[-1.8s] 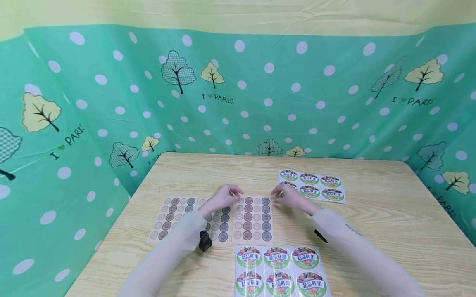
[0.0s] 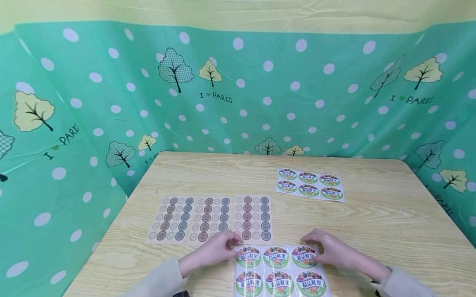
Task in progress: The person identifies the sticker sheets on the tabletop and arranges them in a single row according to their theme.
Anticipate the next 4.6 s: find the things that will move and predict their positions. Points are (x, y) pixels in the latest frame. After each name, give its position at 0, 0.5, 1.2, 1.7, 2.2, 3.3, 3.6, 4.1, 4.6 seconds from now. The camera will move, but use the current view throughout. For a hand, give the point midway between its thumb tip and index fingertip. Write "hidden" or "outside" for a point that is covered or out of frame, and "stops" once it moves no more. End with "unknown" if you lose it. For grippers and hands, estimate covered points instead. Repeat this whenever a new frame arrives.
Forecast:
white sheet of six fruit stickers: (278, 271) (278, 270) (278, 271) (278, 271) (282, 267) (305, 244) (311, 237) (316, 227) (316, 227)
left hand: (239, 252) (242, 259) (242, 261) (242, 256) (245, 250) (267, 227) (274, 220) (280, 210) (281, 210)
right hand: (302, 255) (303, 260) (303, 262) (302, 261) (306, 253) (330, 225) (337, 219) (344, 212) (343, 211)

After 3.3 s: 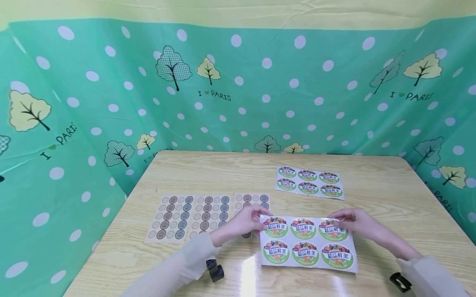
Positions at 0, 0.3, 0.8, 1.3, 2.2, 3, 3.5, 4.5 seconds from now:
white sheet of six fruit stickers: (305, 242) (310, 234) (315, 225) stops
left hand: (267, 225) (273, 218) (279, 208) (281, 208) (279, 211) (278, 211) (280, 207) (277, 186)
right hand: (330, 223) (337, 217) (343, 209) (343, 209) (338, 211) (337, 213) (338, 210) (341, 188)

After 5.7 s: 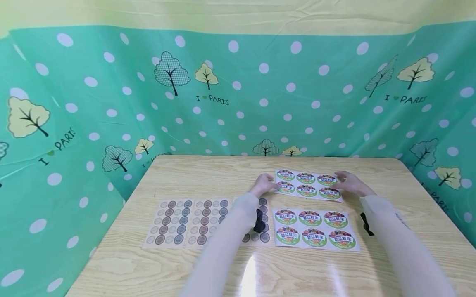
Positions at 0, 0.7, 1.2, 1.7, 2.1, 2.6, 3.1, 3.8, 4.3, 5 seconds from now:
white sheet of six fruit stickers: (306, 184) (306, 184) (306, 185) (307, 184) (306, 184) (306, 183) (310, 182) (319, 190) (332, 197) (354, 207)
left hand: (273, 184) (276, 185) (278, 188) (277, 190) (276, 190) (275, 185) (280, 183) (287, 193) (298, 202) (319, 216)
right hand: (333, 181) (333, 182) (332, 183) (332, 183) (332, 184) (335, 183) (340, 180) (353, 185) (365, 189) (388, 198)

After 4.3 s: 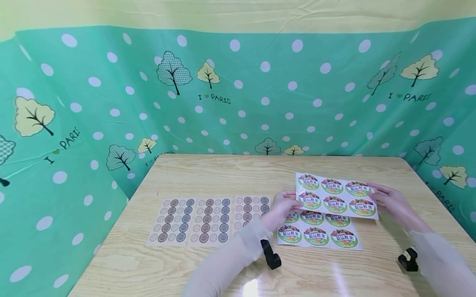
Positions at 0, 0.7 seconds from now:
white sheet of six fruit stickers: (334, 196) (357, 206)
left hand: (300, 201) (321, 214)
right hand: (368, 188) (391, 197)

